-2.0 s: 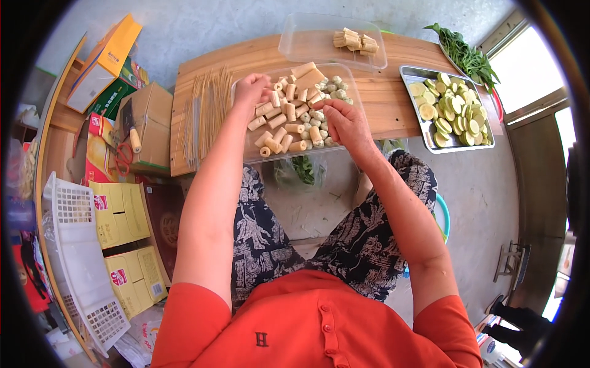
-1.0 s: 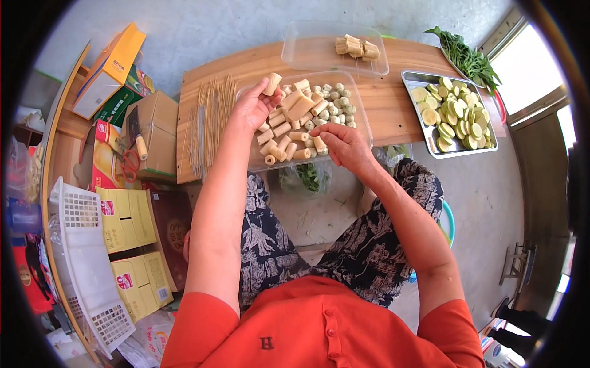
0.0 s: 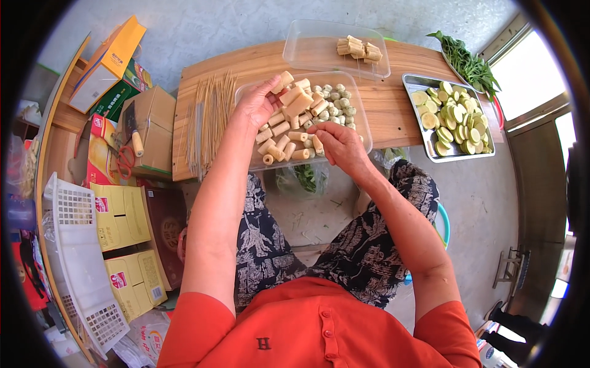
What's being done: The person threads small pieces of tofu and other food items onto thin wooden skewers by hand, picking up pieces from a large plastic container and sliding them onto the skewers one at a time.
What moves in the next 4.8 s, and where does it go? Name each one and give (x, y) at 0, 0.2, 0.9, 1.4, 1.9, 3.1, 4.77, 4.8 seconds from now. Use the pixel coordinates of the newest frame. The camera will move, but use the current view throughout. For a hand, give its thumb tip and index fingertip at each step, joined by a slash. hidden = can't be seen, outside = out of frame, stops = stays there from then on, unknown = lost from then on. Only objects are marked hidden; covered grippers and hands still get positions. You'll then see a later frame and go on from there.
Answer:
thin skewer with tofu rolls: (301, 108) (301, 105) (312, 105) (317, 107) (308, 119) (304, 117) (292, 106) (292, 106)
beige tofu roll: (282, 82) (287, 85) (300, 82) (304, 85) (291, 99) (287, 100) (276, 88) (276, 88)
left hand: (277, 77)/(279, 78) (284, 80)/(286, 80) (268, 80)/(270, 84) (258, 115)/(259, 114) (258, 89)/(261, 87) (268, 87)/(273, 84) (266, 78)/(270, 80) (268, 79)/(272, 82)
right hand: (320, 132)/(310, 134) (319, 129)/(309, 131) (326, 124)/(315, 125) (330, 126)/(320, 129) (325, 137)/(316, 142) (321, 137)/(313, 141) (318, 136)/(317, 133) (319, 135)/(317, 132)

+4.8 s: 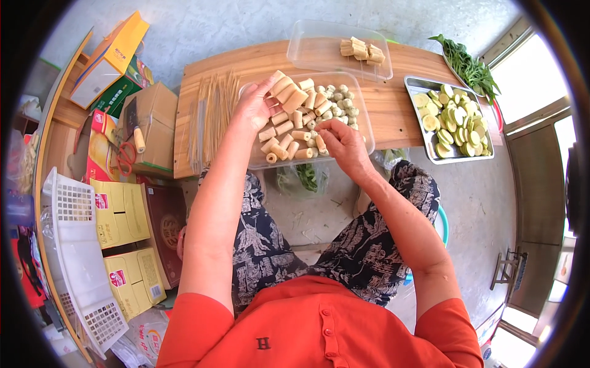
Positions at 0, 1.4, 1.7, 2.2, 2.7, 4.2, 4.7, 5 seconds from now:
thin skewer with tofu rolls: (297, 105) (319, 74) (365, 51) (373, 51) (373, 51) (373, 51) hidden hidden
beige tofu roll: (281, 86) (305, 59) (360, 39) hidden hidden hidden hidden hidden
beige tofu roll: (276, 78) (302, 51) (359, 33) (371, 41) hidden hidden hidden hidden
long thin skewer: hidden hidden hidden hidden hidden hidden (338, 133) (369, 121)
left hand: (273, 78)/(276, 80) (268, 77)/(267, 76) (273, 75)/(277, 73) (284, 79)/(288, 76) (195, 109)/(198, 106) (182, 166)/(184, 169) (293, 182)/(294, 189) (278, 126)/(278, 128)
right hand: (323, 135)/(321, 132) (337, 103)/(332, 105) (371, 65)/(369, 68) (377, 73)/(380, 69) (367, 130)/(360, 122) (345, 164)/(340, 163) (346, 108)/(330, 108) (374, 108)/(360, 108)

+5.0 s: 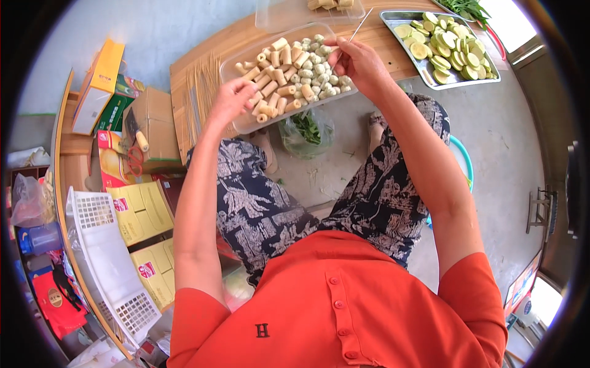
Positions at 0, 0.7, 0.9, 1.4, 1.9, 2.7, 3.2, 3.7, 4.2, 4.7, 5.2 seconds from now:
long thin skewer: (339, 55) (346, 50) (341, 50) (336, 71) (325, 107) (301, 100) (301, 99) (302, 98) (298, 92) (298, 84) (297, 87)
thick beige tofu roll: hidden hidden hidden (277, 66) (256, 55) (254, 55) (257, 54) (259, 53) (267, 54) (275, 50) (267, 49)
left hand: (255, 87)/(257, 90) (286, 45)/(282, 41) (288, 50)/(284, 46) (277, 72)/(285, 65) (251, 53)/(259, 52) (242, 52)/(252, 54) (244, 51)/(254, 54) (247, 50)/(257, 55) (256, 52)/(264, 56) (265, 51)/(273, 51) (257, 52)/(262, 50)
right hand: (339, 41)/(326, 45) (341, 44)/(328, 52) (336, 45)/(323, 54) (332, 54)/(321, 62) (310, 79)/(299, 81) (292, 92)/(283, 95) (293, 91)/(285, 96) (295, 91)/(286, 97) (294, 86)/(285, 91) (296, 76)/(286, 83) (297, 82)/(288, 90)

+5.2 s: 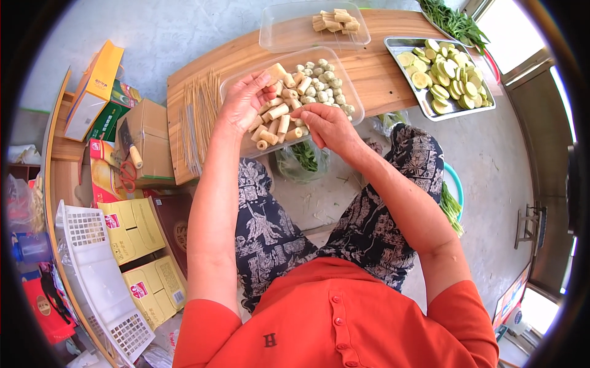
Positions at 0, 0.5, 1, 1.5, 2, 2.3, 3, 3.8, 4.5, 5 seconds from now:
long thin skewer: (303, 118) (307, 107) (303, 118) (309, 103) (311, 109) (306, 120) (304, 119) (304, 116) (303, 109) (295, 107)
thick beige tofu roll: (275, 74) (290, 81) (275, 72) (302, 81) (303, 90) (297, 104) (294, 102) (295, 101) (295, 95) (283, 85)
beige tofu roll: hidden hidden hidden hidden (273, 92) (261, 72) (266, 73) (271, 74) (288, 84) (276, 74)
left hand: (264, 76)/(270, 74) (282, 81)/(287, 81) (264, 74)/(268, 74) (275, 76)/(279, 80) (272, 99)/(267, 96) (256, 74)/(260, 76) (257, 74)/(261, 76) (260, 75)/(265, 77) (277, 82)/(282, 81) (267, 74)/(270, 74)
right hand: (304, 113)/(294, 120) (305, 106)/(296, 112) (305, 115)/(295, 121) (311, 101)/(303, 108) (316, 108)/(306, 115) (312, 123)/(303, 129) (309, 120)/(301, 126) (309, 119)/(301, 125) (307, 113)/(298, 118) (309, 116)/(302, 117)

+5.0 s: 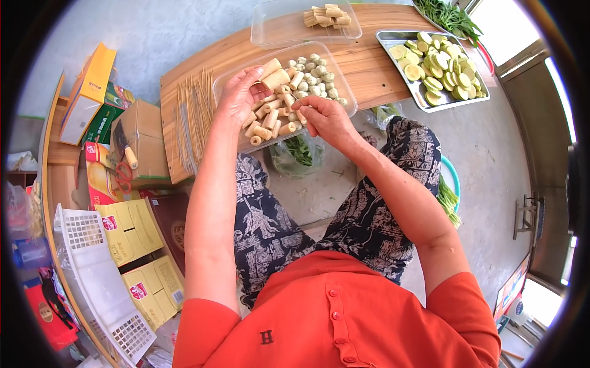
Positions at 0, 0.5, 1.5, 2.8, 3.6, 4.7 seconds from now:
long thin skewer: (289, 101) (291, 99) (297, 103) (289, 107) (289, 104) (304, 103)
thick beige tofu roll: (276, 80) (279, 81) (287, 86) (278, 94) (278, 90) (296, 91)
beige tofu roll: (268, 69) (272, 69) (278, 76) (268, 85) (270, 81) (287, 82)
beige tofu roll: hidden hidden (256, 68) (248, 69) (264, 73) (280, 74)
left hand: (260, 69)/(262, 69) (263, 71)/(267, 71) (253, 74)/(255, 74) (241, 72)/(243, 76) (257, 75)/(258, 78) (259, 132)/(257, 127)
right hand: (302, 109)/(295, 110) (305, 107)/(298, 109) (316, 115)/(308, 116) (308, 121)/(301, 122) (307, 118)/(301, 119) (313, 110)/(306, 113)

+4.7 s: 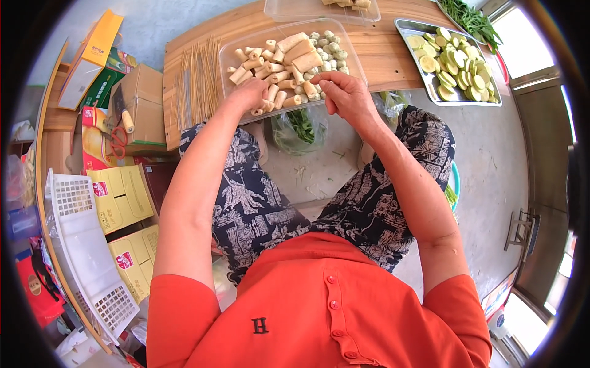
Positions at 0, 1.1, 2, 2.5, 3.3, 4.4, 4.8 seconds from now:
long thin skewer: (313, 75) hidden (296, 83) (292, 77) (288, 72) (316, 2) (310, 3)
thick beige tofu roll: (307, 62) hidden (290, 72) (280, 63) (273, 56) outside outside
beige tofu roll: (299, 52) hidden (282, 62) (272, 55) (264, 49) outside outside
beige tofu roll: (292, 42) hidden (273, 55) (264, 48) (255, 42) outside outside
beige tofu roll: hidden (254, 47) (268, 49) (256, 41) (247, 38) outside outside
left hand: (263, 103)/(261, 97) (247, 47)/(251, 48) (261, 51)/(265, 49) (260, 45)/(260, 42) (253, 44)/(253, 37) (256, 35)/(259, 31) (250, 33)/(252, 29)

